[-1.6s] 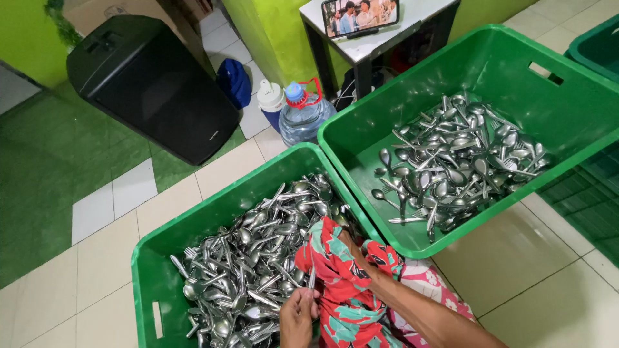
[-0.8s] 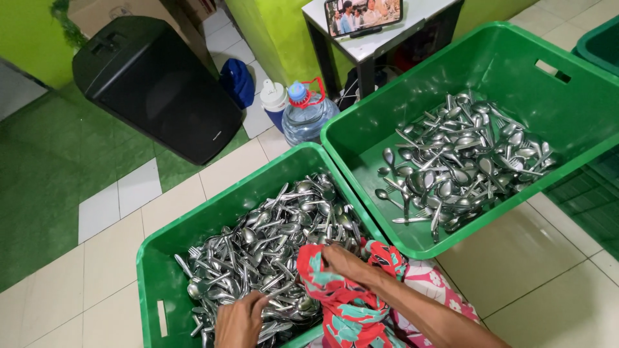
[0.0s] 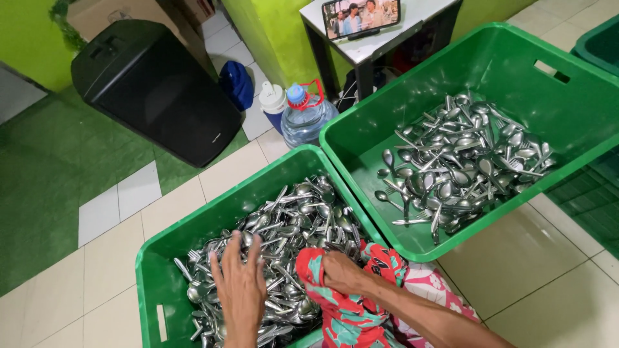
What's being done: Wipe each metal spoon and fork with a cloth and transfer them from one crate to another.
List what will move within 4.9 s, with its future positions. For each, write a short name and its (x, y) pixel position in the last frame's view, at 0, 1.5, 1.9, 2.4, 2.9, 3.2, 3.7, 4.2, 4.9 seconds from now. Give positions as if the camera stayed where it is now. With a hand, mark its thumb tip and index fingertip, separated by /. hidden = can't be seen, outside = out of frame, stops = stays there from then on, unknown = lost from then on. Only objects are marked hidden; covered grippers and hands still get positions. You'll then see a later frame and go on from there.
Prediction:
red floral cloth: (343, 302) (343, 289) (343, 290) (341, 283) (344, 293) (346, 283) (345, 299) stops
metal spoon: hidden (255, 258) (307, 247) (304, 257) (311, 271) (311, 259) (292, 239) (294, 270) (260, 253)
left hand: (265, 265)/(251, 246) (271, 264)/(285, 258) (316, 278)/(322, 282) (305, 291)/(311, 285) (315, 300)/(307, 280) (313, 291)/(304, 277) (294, 267)/(300, 248) (280, 263)/(290, 264) (274, 263)/(278, 250)
right hand: (315, 274)/(326, 282) (315, 265)/(318, 263) (327, 256)/(319, 248) (324, 253)/(323, 252) (322, 244)/(320, 244) (330, 239)/(324, 234) (312, 268)/(300, 255) (311, 274)/(314, 275) (314, 266)/(312, 272)

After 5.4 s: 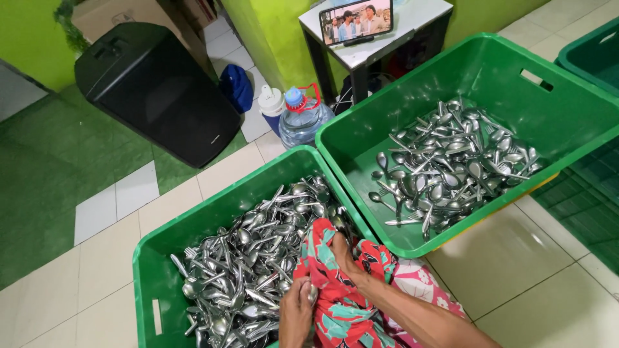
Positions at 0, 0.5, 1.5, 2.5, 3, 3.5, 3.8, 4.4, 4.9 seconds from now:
red floral cloth: (339, 288) (345, 311) (336, 302) (340, 293) (338, 291) (339, 299) (342, 307) (339, 294) (338, 294)
metal spoon: (312, 280) (334, 214) hidden hidden hidden hidden hidden hidden hidden
metal spoon: hidden hidden hidden (305, 236) (304, 238) (284, 234) hidden hidden hidden
metal fork: hidden hidden hidden hidden hidden hidden hidden (281, 270) (300, 271)
left hand: (306, 285)/(313, 284) (324, 233)/(310, 214) (225, 255)/(213, 258) (296, 276)/(297, 263) (307, 270)/(316, 274) (279, 262)/(268, 251) (262, 271)/(261, 274) (267, 285)/(274, 280) (301, 277)/(311, 282)
right hand: (317, 252)/(314, 257) (317, 262)/(311, 259) (301, 257)/(311, 264) (312, 241)/(320, 249) (316, 235)/(320, 244) (309, 260)/(311, 264) (312, 271)/(312, 275) (308, 245)/(309, 250) (305, 243)/(310, 255)

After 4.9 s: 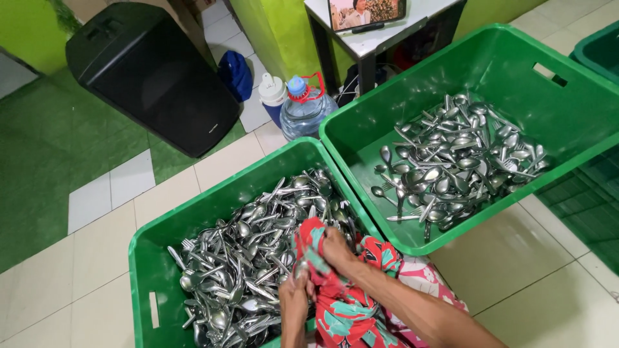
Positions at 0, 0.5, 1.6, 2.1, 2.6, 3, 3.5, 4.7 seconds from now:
red floral cloth: (340, 290) (339, 282) (340, 288) (343, 289) (341, 290) (345, 291) (347, 308) (340, 287)
metal fork: (302, 266) (314, 270) hidden hidden hidden hidden hidden hidden
large metal spoon: hidden hidden (268, 223) (245, 249) (302, 234) hidden hidden (302, 240)
left hand: (303, 272)/(313, 276) (306, 283)/(310, 289) (317, 274)/(308, 267) (264, 249)/(279, 245) (307, 264)/(318, 275) (296, 275)/(303, 295) (276, 274)/(272, 281) (308, 267)/(318, 267)
right hand: (307, 238)/(312, 250) (316, 235)/(311, 232) (311, 237)/(316, 248) (308, 243)/(313, 250) (311, 244)/(310, 247) (318, 242)/(311, 242) (302, 262)/(288, 257) (313, 241)/(315, 245)

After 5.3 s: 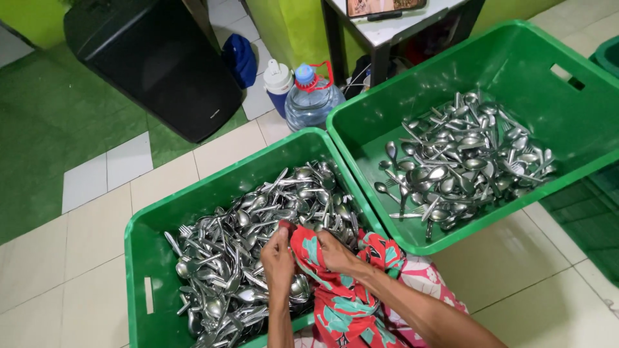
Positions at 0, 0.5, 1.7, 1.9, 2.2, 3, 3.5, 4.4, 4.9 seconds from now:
red floral cloth: (342, 295) (344, 296) (343, 286) (342, 279) (342, 294) (342, 304) (347, 305) (347, 310) (350, 296)
large metal spoon: (287, 232) (276, 220) hidden hidden (296, 229) (244, 247) (426, 183) stops
left hand: (285, 233)/(293, 229) (286, 236)/(298, 229) (307, 278)/(312, 274) (312, 277)/(317, 277) (308, 267)/(308, 267) (223, 253)/(225, 249) (270, 229)/(273, 221) (284, 229)/(283, 216) (252, 227)/(251, 225)
right hand: (304, 253)/(307, 260) (304, 253)/(311, 256) (314, 237)/(309, 241) (320, 230)/(318, 228) (312, 255)/(306, 257) (316, 278)/(317, 280) (317, 277)/(321, 278) (311, 289)/(315, 285) (313, 286)/(318, 279)

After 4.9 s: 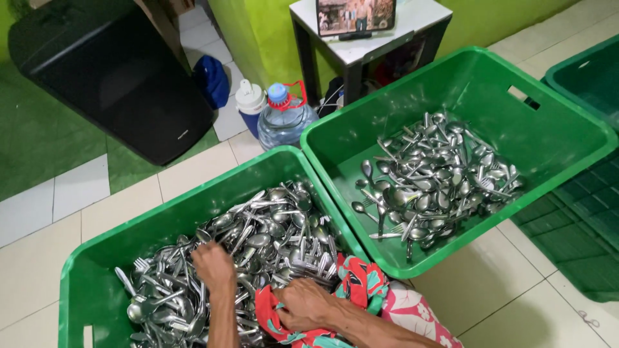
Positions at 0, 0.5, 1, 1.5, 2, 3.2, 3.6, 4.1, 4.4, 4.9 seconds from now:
red floral cloth: (324, 319) (306, 296) (302, 278) (316, 275) (318, 278) (319, 293) (317, 309) (324, 285) (319, 284) (325, 281)
large metal spoon: hidden (213, 232) (266, 211) (287, 242) (289, 238) (257, 220) (218, 257) (284, 214) (296, 217) (277, 240)
left hand: (219, 252)/(218, 250) (212, 254)/(218, 260) (266, 251)/(274, 251) (285, 253)/(294, 266) (287, 254)/(296, 268) (255, 243)/(251, 223) (200, 239)/(217, 236) (267, 247)/(271, 243) (279, 251)/(283, 251) (255, 254)/(258, 240)
right hand: (285, 312)/(290, 304) (270, 266)/(271, 269) (273, 228)/(273, 232) (300, 209)/(297, 210) (295, 210)/(291, 212) (279, 244)/(279, 248) (276, 270)/(288, 280) (317, 209)/(315, 216) (311, 209)/(309, 216) (319, 206)/(319, 212)

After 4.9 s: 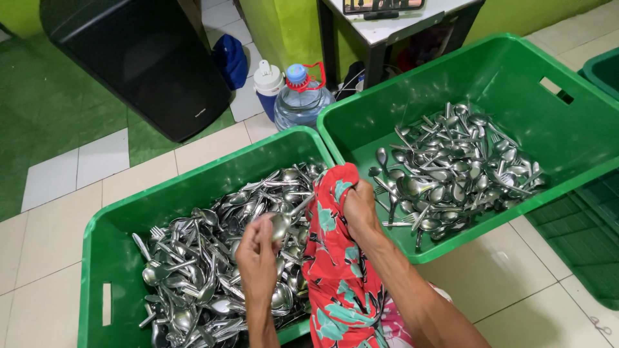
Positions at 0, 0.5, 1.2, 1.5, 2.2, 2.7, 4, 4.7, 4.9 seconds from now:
red floral cloth: (337, 261) (343, 262) (332, 287) (326, 276) (331, 262) (335, 265) (332, 264) (333, 265) (322, 265)
large metal spoon: (292, 217) (296, 214) (225, 213) (231, 198) (267, 197) (294, 196) hidden hidden hidden
left hand: (271, 228)/(274, 215) (321, 227)/(325, 246) (246, 213)/(253, 198) (235, 215)/(256, 212) (309, 229)/(319, 243) (295, 222)/(305, 228) (306, 217)/(305, 225) (296, 218)/(289, 224) (275, 223)/(280, 236)
right hand: (336, 187)/(336, 194) (343, 185)/(338, 192) (296, 243)/(291, 247) (313, 221)/(310, 227) (317, 218)/(314, 224) (313, 223)/(313, 233) (322, 188)/(321, 210) (323, 188)/(316, 193) (313, 201)/(313, 214)

